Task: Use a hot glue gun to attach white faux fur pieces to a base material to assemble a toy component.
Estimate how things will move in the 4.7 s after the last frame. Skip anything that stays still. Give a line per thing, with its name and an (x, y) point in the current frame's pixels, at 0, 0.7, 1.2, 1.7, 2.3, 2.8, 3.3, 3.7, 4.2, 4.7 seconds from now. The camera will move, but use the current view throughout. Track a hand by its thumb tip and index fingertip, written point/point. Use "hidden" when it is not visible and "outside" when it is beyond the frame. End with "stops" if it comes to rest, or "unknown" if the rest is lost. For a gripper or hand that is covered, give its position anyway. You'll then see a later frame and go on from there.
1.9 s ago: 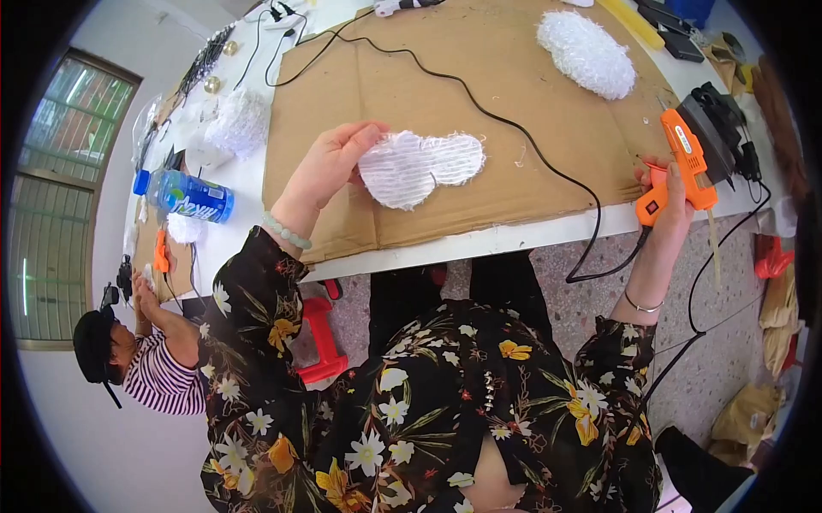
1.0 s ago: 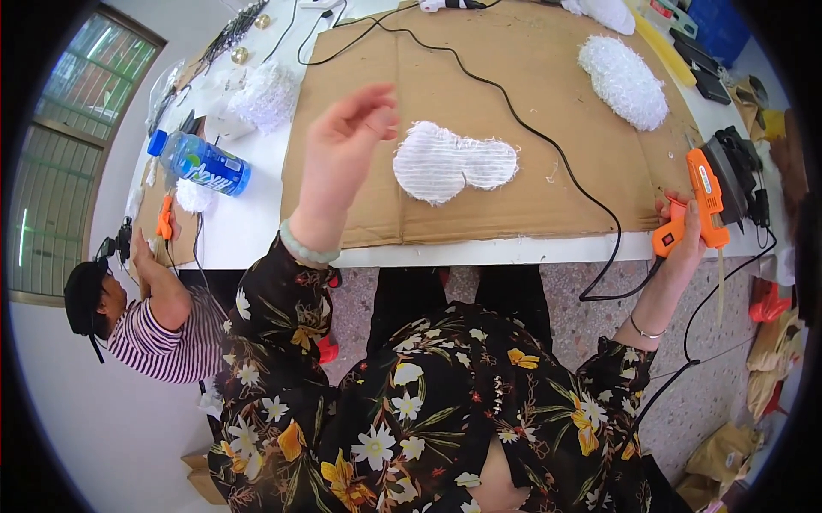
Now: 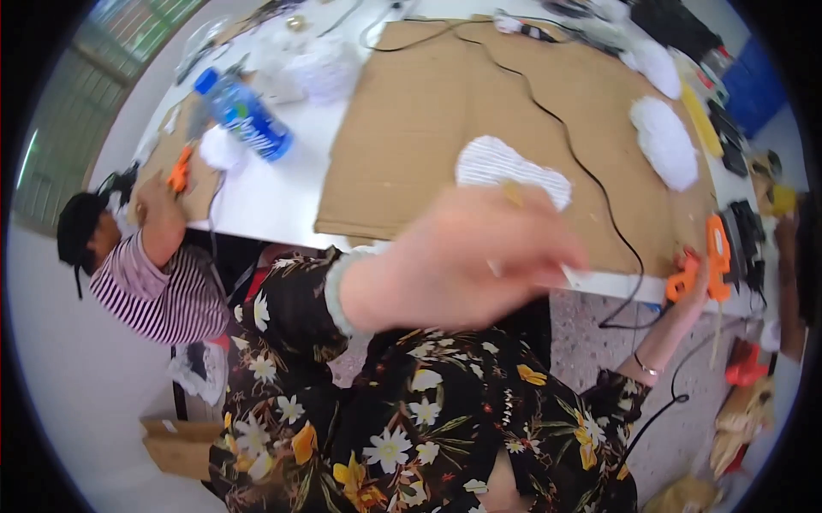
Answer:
orange hot glue gun: (715, 259) (706, 253) (710, 259) (706, 251) (706, 250) (706, 250) (699, 251) (698, 253) (687, 263) (669, 275)
left hand: (545, 279)/(573, 267) (644, 482)/(667, 453) (718, 447)/(752, 414) (669, 467)/(674, 451) (583, 132)/(621, 153) (587, 157)/(623, 115) outside (578, 33)/(599, 25) (597, 39)/(596, 19) (585, 35)/(586, 20)
right hand: (706, 257)/(690, 250) (698, 254)/(686, 246) (702, 259)/(694, 249) (697, 255)/(689, 246) (697, 253)/(688, 244) (695, 251)/(686, 244) (689, 257)/(682, 248) (688, 265)/(677, 255) (684, 276)/(668, 262) (660, 294)/(663, 279)

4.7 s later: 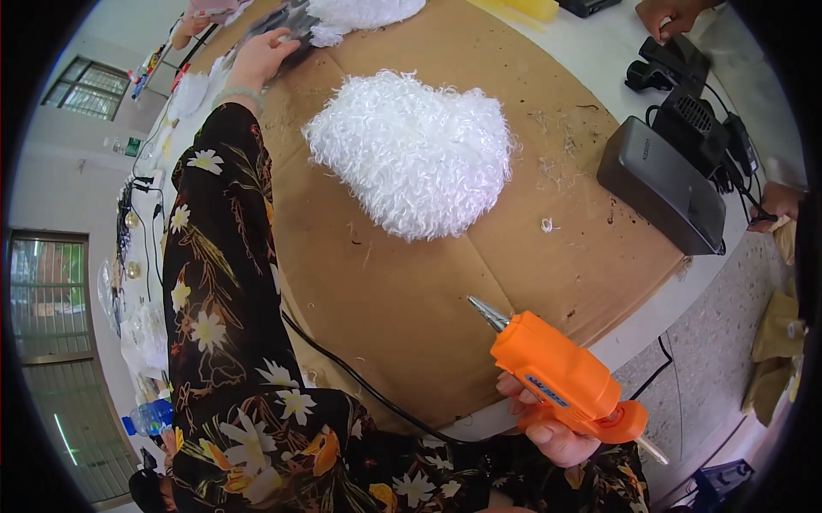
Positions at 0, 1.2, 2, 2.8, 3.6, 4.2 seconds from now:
orange hot glue gun: (561, 378) (573, 343) (607, 325) (608, 321) (608, 335) (585, 363)
bunch of translucent plastic cutouts: hidden (287, 21) (369, 312) (378, 233) (379, 251) (379, 251)
left hand: (319, 34)/(311, 14) (241, 35)/outside (305, 351)/(357, 348) (393, 286)/(423, 248) (292, 175)/(306, 142) (311, 42)/(314, 3)
right hand: (530, 436)/(539, 403) (534, 407)/(533, 370) (575, 361)/(561, 334) (582, 354)/(571, 329) (575, 370)/(567, 345) (550, 420)/(550, 383)

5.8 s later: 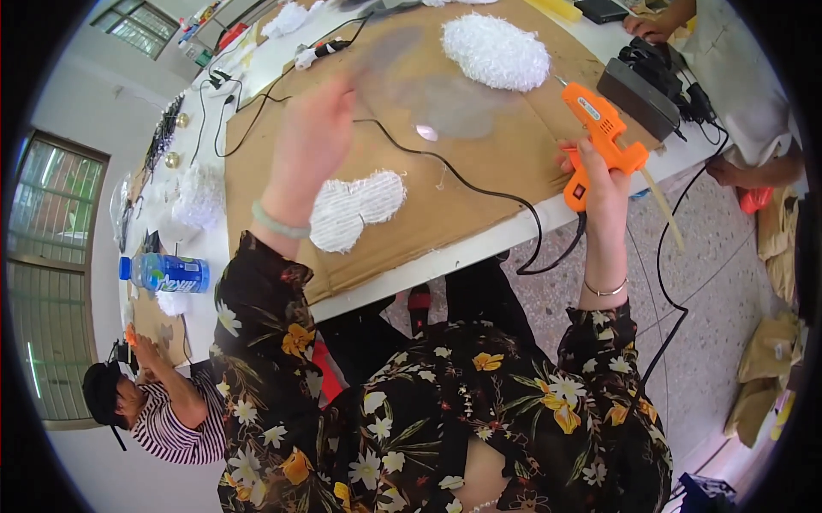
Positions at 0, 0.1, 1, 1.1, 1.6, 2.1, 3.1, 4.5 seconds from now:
single clear plastic cutout: (388, 67) (432, 86) (473, 111) (473, 111) (473, 111) (491, 119) (502, 112) (491, 148)
left hand: (361, 100)/(373, 70) (371, 107)/(386, 76) (460, 113)/(465, 99) (448, 111)/(454, 97) (474, 153)/(479, 135) (490, 155)/(502, 145) (457, 111)/(463, 104) (478, 175)/(480, 151)

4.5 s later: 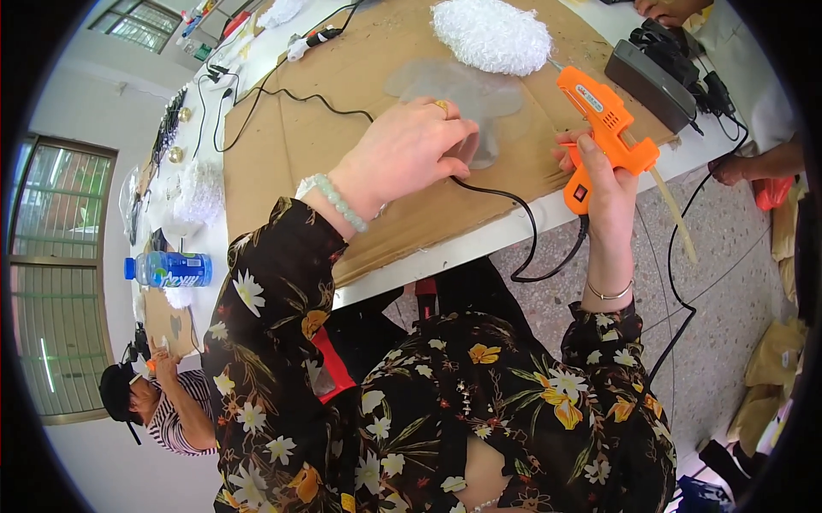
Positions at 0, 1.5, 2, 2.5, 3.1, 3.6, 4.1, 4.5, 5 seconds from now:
orange hot glue gun: (601, 118) (599, 118) (600, 118) (597, 117) (622, 117) (634, 119) (636, 119) (639, 122) (654, 123)
single clear plastic cutout: (473, 139) (452, 117) (460, 114) (409, 84) (346, 202) stops
left hand: (462, 166)/(463, 140) (437, 151)/(436, 136) (431, 107)/(437, 111) (375, 74)/(384, 69) (312, 237)/(323, 214) (336, 234)/(344, 208) (339, 238)/(347, 211) (337, 238)/(346, 213) (343, 245)/(351, 219)
right hand: (584, 138)/(575, 131) (582, 140)/(575, 133) (585, 140)/(574, 135) (582, 140)/(573, 134) (609, 132)/(600, 119) (625, 134)/(615, 127) (627, 135)/(616, 129) (629, 137)/(618, 130) (645, 139)/(632, 129)

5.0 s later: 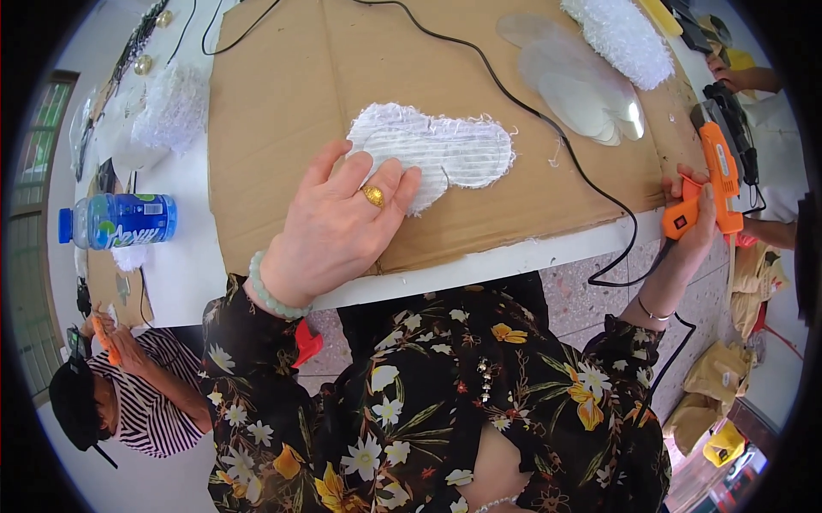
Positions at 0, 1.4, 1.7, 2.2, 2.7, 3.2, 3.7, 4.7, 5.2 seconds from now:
orange hot glue gun: (717, 177) (554, 109) (561, 110) (590, 117) (590, 115) (592, 119) (592, 121) (546, 123) (537, 114)
left hand: (384, 206)/(404, 173) (405, 204)/(419, 176) (407, 207)/(428, 176) (404, 207)/(424, 178) (396, 205)/(418, 177) (402, 211)/(422, 181) (399, 215)/(419, 186) (355, 230)/(377, 197) (395, 213)/(413, 193)
right hand: (705, 186)/(694, 169) (542, 152)/(517, 150) (549, 152)/(522, 146) (581, 153)/(557, 146) (581, 148)/(555, 146) (583, 153)/(560, 147) (584, 157)/(561, 151) (534, 169)/(513, 148) (521, 148)/(505, 141)

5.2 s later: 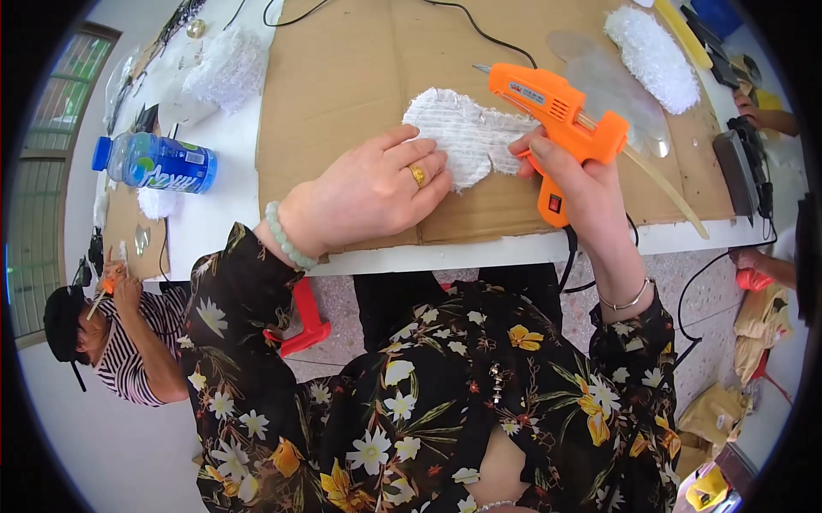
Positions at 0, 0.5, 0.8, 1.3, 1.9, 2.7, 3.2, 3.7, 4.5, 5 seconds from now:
orange hot glue gun: (555, 113) (540, 105) (546, 101) (537, 63) (631, 140) (537, 154) (530, 145) (527, 143) (536, 141) (554, 139)
flat white ribbed fur cutout: (467, 136) (455, 144) (462, 143) (477, 141) (485, 151) (481, 151) (481, 151) (481, 151) (482, 149) (487, 149)
single clear plastic cutout: (469, 137) (457, 146) (463, 144) (481, 145) (487, 152) (476, 152) stops
left hand: (421, 190)/(440, 173) (430, 200)/(455, 187) (439, 204)/(451, 177) (463, 221)/(479, 178) (471, 229)/(481, 192) (462, 236)/(485, 201) (468, 231)/(490, 198) (469, 232)/(488, 200) (466, 231)/(481, 200) (472, 222)/(465, 207)
right hand: (538, 141)/(525, 135) (527, 133)/(516, 131) (537, 131)/(520, 127) (531, 76)/(512, 78) (630, 191)/(606, 181) (542, 202)/(541, 176) (536, 190)/(533, 170) (530, 187)/(536, 166) (544, 183)/(545, 160) (563, 182)/(570, 161)

